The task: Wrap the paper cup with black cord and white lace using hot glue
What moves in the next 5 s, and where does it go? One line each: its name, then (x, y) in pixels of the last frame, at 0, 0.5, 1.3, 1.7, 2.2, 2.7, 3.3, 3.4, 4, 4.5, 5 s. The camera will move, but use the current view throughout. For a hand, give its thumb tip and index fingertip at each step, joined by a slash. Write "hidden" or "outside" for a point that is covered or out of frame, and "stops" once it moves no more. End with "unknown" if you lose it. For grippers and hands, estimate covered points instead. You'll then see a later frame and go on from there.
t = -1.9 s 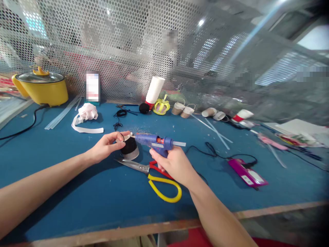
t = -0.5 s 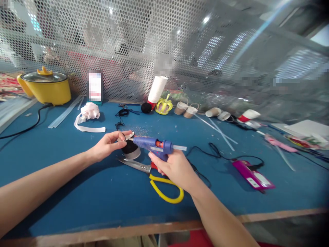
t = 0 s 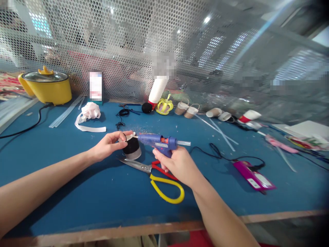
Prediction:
paper cup wrapped in black cord: (132, 147) (131, 146) (132, 147) (131, 146) (130, 142) (128, 143) (129, 143) (129, 144) (130, 148) (132, 154) (132, 154)
blue hot glue gun: (161, 142) (160, 139) (162, 140) (162, 140) (163, 126) hidden hidden hidden (155, 131) stops
black cord: (121, 127) (121, 127) (121, 127) (121, 126) (121, 124) (120, 124) (133, 122) (135, 124) (141, 131) (143, 136) (143, 137)
right hand: (154, 150)/(159, 159) (154, 146)/(160, 157) (154, 147)/(161, 158) (156, 148)/(161, 158) (159, 128)/(160, 134) (137, 122)/(137, 130) (134, 122)/(136, 122) (141, 122)/(140, 118) (151, 132)/(149, 129) (147, 137)/(146, 131) (146, 139)/(144, 137)

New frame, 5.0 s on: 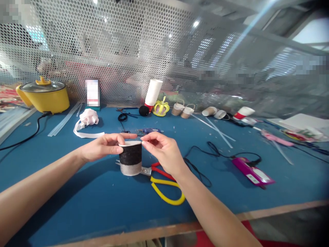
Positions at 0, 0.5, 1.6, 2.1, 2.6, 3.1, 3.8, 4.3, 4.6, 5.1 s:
paper cup wrapped in black cord: (131, 158) (129, 161) (129, 148) (127, 149) (127, 149) (127, 152) (132, 161) (127, 148) (128, 148) (126, 145)
blue hot glue gun: (148, 131) (148, 131) (148, 131) (148, 131) (148, 131) hidden hidden (152, 132) (153, 133) (159, 128)
black cord: (140, 141) (138, 145) (136, 143) (132, 143) (134, 141) (133, 129) (110, 131) (110, 129) (112, 131) (109, 130)
left hand: (123, 151)/(122, 150) (122, 151)/(125, 150) (133, 152)/(125, 132) (127, 147)/(127, 146) (126, 145)/(126, 147) (127, 147)/(126, 149) (132, 158)/(131, 159) (126, 145)/(125, 146) (125, 144)/(124, 147) (124, 140)/(121, 141)
right hand: (143, 142)/(142, 141) (140, 146)/(140, 150) (139, 142)/(136, 145) (134, 142)/(131, 146) (137, 142)/(132, 142) (137, 121)/(133, 122) (107, 114)/(97, 113) (153, 132)/(154, 132) (158, 139)/(157, 134) (156, 141)/(155, 139)

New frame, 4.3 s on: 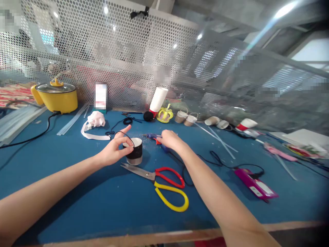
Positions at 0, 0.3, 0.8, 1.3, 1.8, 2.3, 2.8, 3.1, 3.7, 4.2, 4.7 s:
blue hot glue gun: (157, 138) (158, 139) (166, 135) (158, 149) (155, 151) (154, 152) (159, 147) (160, 147) (161, 146) (159, 148) (156, 152)
left hand: (133, 148)/(132, 150) (133, 148)/(131, 150) (131, 144)/(128, 144) stops
right hand: (158, 137)/(158, 138) (162, 145)/(161, 140) (162, 147)/(161, 145) (152, 155)/(154, 163) (151, 155)/(150, 157) (150, 156)/(150, 158) (153, 153)/(158, 163) (154, 153)/(158, 163) (154, 153)/(160, 165) (153, 155)/(157, 164) (150, 158)/(153, 167)

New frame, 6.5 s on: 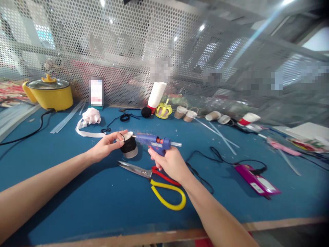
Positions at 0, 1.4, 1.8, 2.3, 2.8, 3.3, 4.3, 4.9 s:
paper cup wrapped in black cord: (129, 145) (129, 146) (129, 146) (129, 147) (130, 147) (129, 151) (129, 156) (132, 154)
blue hot glue gun: (156, 143) (157, 138) (159, 130) (158, 130) (155, 132) (152, 133) stops
black cord: (109, 129) (109, 129) (109, 129) (112, 131) (135, 132) (144, 133) (143, 137) (143, 136)
left hand: (126, 142)/(122, 144) (125, 142)/(123, 143) (125, 143)/(122, 144) (127, 149)/(127, 152) (127, 143)/(124, 145) (126, 141)/(122, 144) (125, 143)/(123, 144) (125, 146)/(125, 143)
right hand: (150, 150)/(155, 161) (150, 145)/(151, 153) (155, 132)/(157, 138) (134, 127)/(136, 136) (137, 123)/(136, 129) (145, 132)/(145, 139) (143, 137)/(145, 144) (142, 138)/(145, 143)

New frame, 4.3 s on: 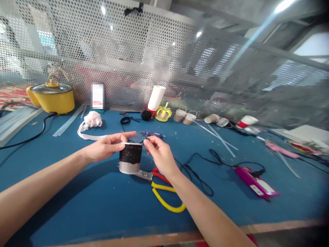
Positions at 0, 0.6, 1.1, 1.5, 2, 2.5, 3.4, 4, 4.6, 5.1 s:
paper cup wrapped in black cord: (130, 158) (133, 156) (128, 155) (129, 156) (127, 156) (129, 155) (129, 154) (131, 155) (129, 148) (129, 149)
blue hot glue gun: (153, 135) (153, 135) (153, 135) (153, 135) (153, 135) (153, 135) (153, 135) (156, 136) (157, 141) (150, 148)
black cord: (143, 140) (143, 139) (136, 144) (137, 143) (133, 143) (140, 137) (113, 129) (118, 133) (116, 133) (115, 132)
left hand: (127, 145)/(124, 147) (126, 148)/(126, 146) (132, 152)/(129, 152) (133, 148)/(130, 149) (132, 150)/(130, 150) (131, 149)/(128, 150) (131, 150)/(127, 150) (131, 152)/(127, 152) (127, 143)/(123, 144) (127, 142)/(123, 143)
right hand: (143, 140)/(146, 147) (143, 141)/(145, 146) (135, 146)/(141, 152) (137, 144)/(141, 149) (135, 146)/(140, 152) (146, 127)/(149, 131) (112, 112)/(113, 111) (155, 137)/(155, 134) (151, 151)/(149, 153) (147, 154)/(147, 157)

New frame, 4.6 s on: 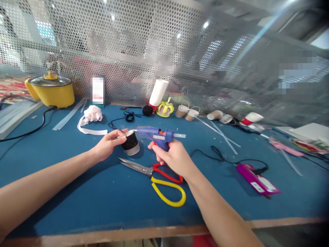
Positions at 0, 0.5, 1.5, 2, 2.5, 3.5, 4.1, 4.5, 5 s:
blue hot glue gun: (159, 136) (152, 142) (149, 143) (152, 141) (151, 141) (152, 141) (150, 143) (150, 142) (156, 138)

